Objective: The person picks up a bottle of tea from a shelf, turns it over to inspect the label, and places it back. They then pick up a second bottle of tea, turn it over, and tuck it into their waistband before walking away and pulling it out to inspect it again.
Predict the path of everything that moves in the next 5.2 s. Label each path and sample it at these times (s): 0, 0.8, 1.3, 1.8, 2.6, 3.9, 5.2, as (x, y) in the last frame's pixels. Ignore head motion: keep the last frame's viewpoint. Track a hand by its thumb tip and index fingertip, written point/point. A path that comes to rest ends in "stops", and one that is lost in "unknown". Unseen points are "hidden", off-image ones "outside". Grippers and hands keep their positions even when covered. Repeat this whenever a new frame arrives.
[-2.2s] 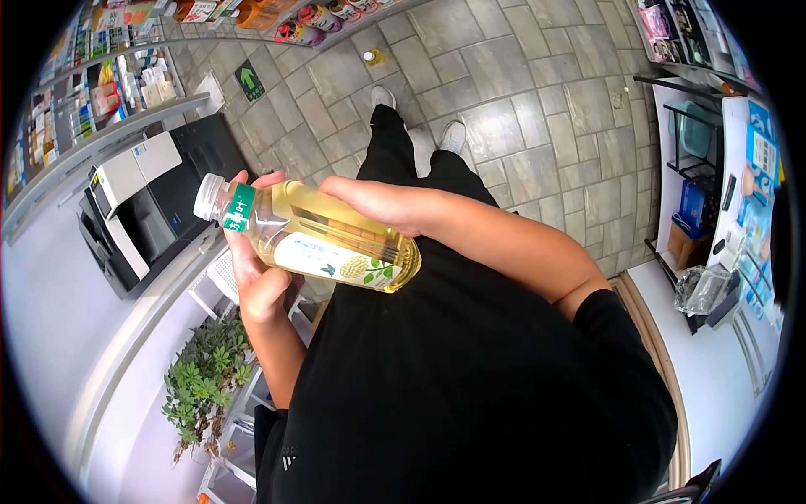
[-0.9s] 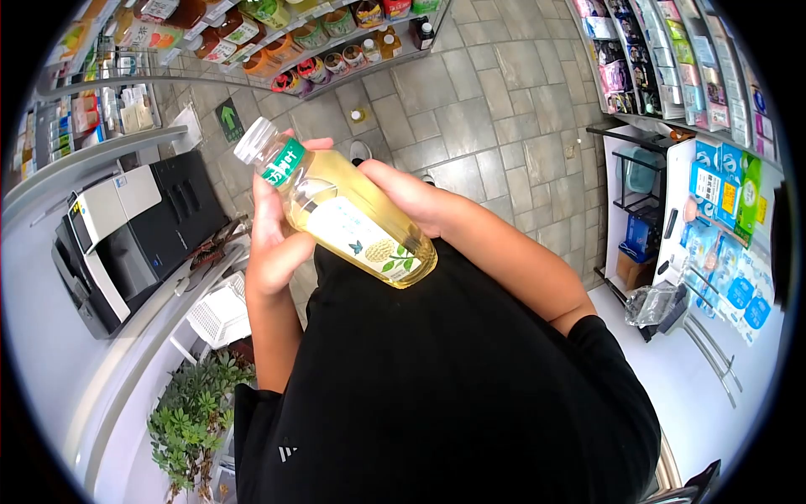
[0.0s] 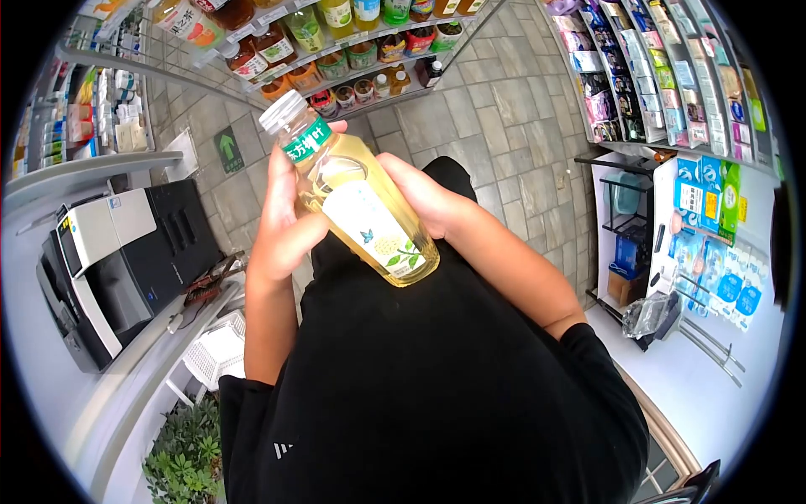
yellow tea bottle with green neck label: (355, 198) (373, 204) (354, 199) (379, 183) (369, 168) (317, 180) (323, 193)
left hand: (325, 213)/(313, 115) (364, 250)/(337, 169) (336, 232)/(316, 164) (385, 209)/(364, 143) (360, 186)/(338, 129) (291, 224)/(301, 191) (316, 231)/(321, 196)
right hand: (367, 165)/(333, 189) (389, 174)/(346, 191) (373, 167)/(331, 186) (398, 156)/(358, 165) (384, 139)/(341, 161) (319, 171)/(304, 225) (335, 173)/(305, 197)

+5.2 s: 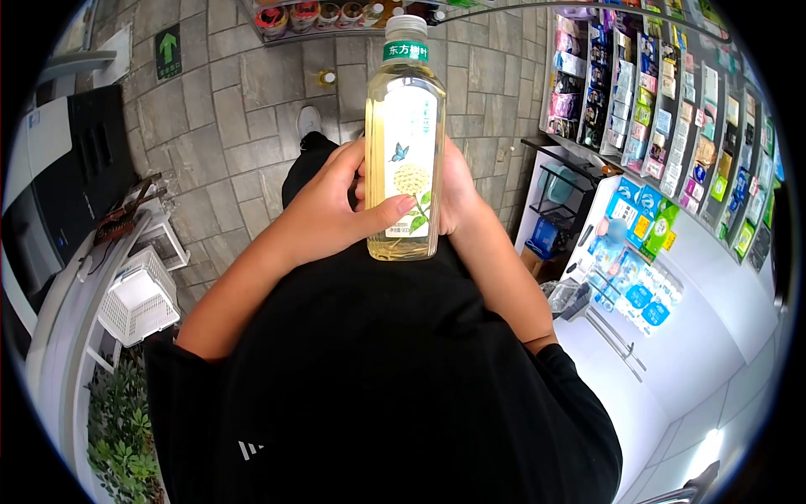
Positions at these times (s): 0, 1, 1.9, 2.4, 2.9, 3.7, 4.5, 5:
yellow tea bottle with green neck label: (404, 149) (402, 171) (339, 192) (362, 187) (350, 180) (511, 137) (654, 185) (641, 156)
left hand: (409, 209)/(389, 148) (417, 214)/(371, 118) (290, 121)/(382, 142) (293, 111)/(399, 113) (285, 113)/(377, 110) (473, 89)/(481, 86) (665, 221)/(682, 185) (746, 98)/(711, 97)
right hand: (416, 122)/(365, 143) (440, 144)/(384, 152) (426, 296)/(416, 180) (402, 283)/(410, 128) (397, 264)/(384, 143) (563, 171)/(518, 121) (646, 148)/(635, 143) (657, 113)/(653, 131)

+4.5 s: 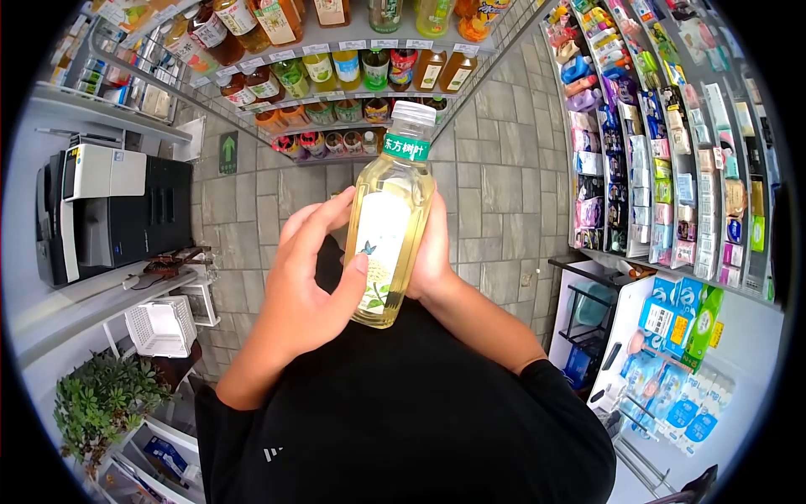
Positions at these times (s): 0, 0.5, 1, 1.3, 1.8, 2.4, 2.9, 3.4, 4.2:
yellow tea bottle with green neck label: (389, 224) (284, 192) (283, 209) (345, 229) (401, 244) (393, 237) (397, 234) (388, 234) (387, 243)
left hand: (359, 260)/(350, 195) (242, 42)/(315, 64) (305, 82)/(318, 148) (366, 121)/(384, 169) (431, 149)/(446, 196) (430, 141)/(442, 189) (435, 140)/(446, 187) (422, 136)/(437, 185) (416, 146)/(434, 195)
right hand: (433, 188)/(368, 186) (326, 138)/(254, 165) (330, 169)/(269, 181) (379, 195)/(324, 198) (430, 210)/(372, 211) (421, 204)/(374, 190) (425, 201)/(371, 192) (419, 201)/(359, 199) (418, 208)/(359, 208)

